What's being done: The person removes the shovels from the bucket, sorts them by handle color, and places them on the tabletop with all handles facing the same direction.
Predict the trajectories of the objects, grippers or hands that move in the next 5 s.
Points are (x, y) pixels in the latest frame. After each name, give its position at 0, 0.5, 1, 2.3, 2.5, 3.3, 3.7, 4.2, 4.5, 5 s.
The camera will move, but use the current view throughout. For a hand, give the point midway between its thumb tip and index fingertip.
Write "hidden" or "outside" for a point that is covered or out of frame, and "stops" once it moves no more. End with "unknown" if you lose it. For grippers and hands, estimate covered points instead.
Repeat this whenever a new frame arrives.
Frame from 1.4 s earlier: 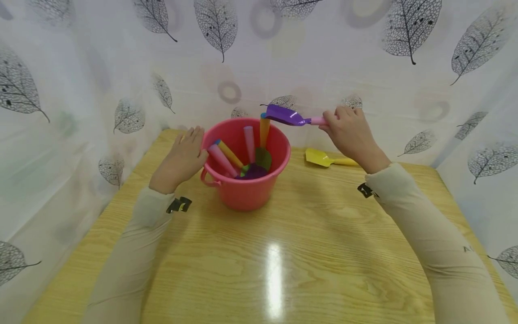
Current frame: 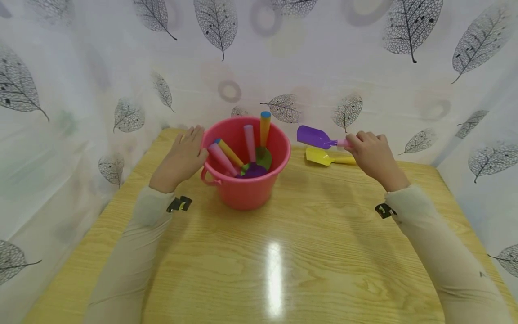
small purple shovel with pink handle: (336, 143) (338, 153) (345, 162) (357, 174) (354, 174) (341, 183) (339, 183) (337, 183) stops
right hand: (348, 146) (350, 155) (356, 164) (367, 176) (364, 177) (351, 183) (350, 184) (347, 184) stops

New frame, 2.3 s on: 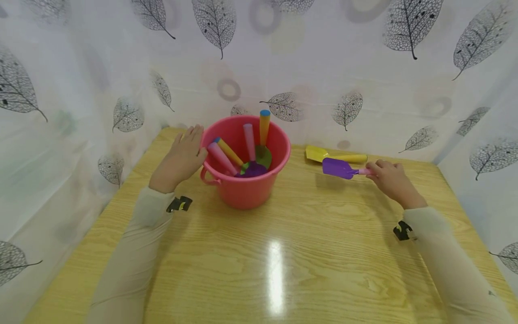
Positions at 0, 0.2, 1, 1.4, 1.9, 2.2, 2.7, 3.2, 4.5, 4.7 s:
small purple shovel with pink handle: (358, 172) (354, 172) (341, 181) (340, 181) (338, 182) (338, 183) (338, 185) (338, 185) (333, 187) (333, 187)
right hand: (368, 174) (365, 176) (351, 182) (350, 182) (348, 183) (347, 184) (347, 186) (349, 187) (341, 155) (336, 145)

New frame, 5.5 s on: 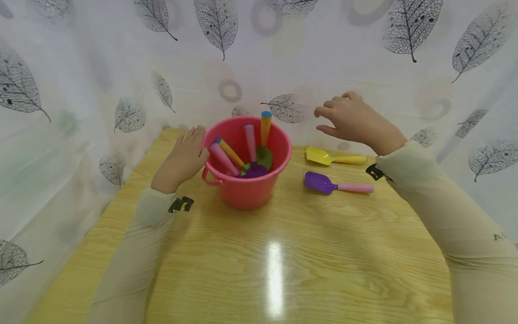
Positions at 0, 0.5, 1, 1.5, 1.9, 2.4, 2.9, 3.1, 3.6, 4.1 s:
right hand: (319, 124) (288, 116) (257, 120) (235, 128) (240, 131) (241, 137) (245, 145) (246, 146) (250, 146) (255, 156)

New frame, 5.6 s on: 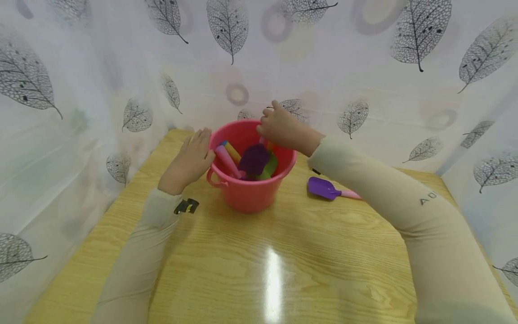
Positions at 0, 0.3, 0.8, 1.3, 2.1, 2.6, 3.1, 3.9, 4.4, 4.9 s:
large purple shovel with pink handle: (261, 145) (263, 141) (266, 139) (267, 133) (280, 131) (290, 130) (303, 134) (326, 148) (338, 159) (345, 167)
right hand: (263, 137) (267, 134) (277, 131) (280, 128) (293, 135) (303, 136) (315, 143) (339, 156) (349, 167) (356, 176)

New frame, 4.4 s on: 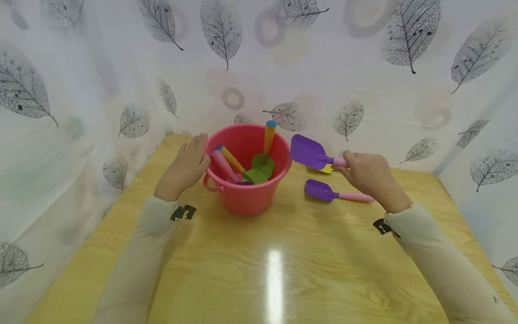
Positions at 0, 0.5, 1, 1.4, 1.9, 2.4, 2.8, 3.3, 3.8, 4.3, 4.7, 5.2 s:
large purple shovel with pink handle: (333, 161) (340, 169) (342, 176) (346, 185) (347, 197) (345, 210) (345, 215) stops
right hand: (344, 169) (351, 178) (355, 183) (356, 190) (355, 204) (353, 215) (355, 219) (354, 221) stops

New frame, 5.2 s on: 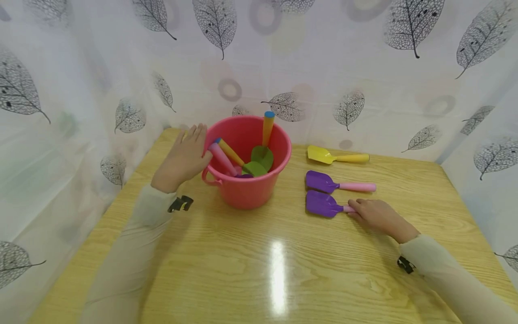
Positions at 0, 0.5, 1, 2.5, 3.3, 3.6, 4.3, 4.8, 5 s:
right hand: (353, 214) (352, 213) (356, 212) (329, 154) (275, 142) (257, 147) (231, 163) (221, 170) (221, 172)

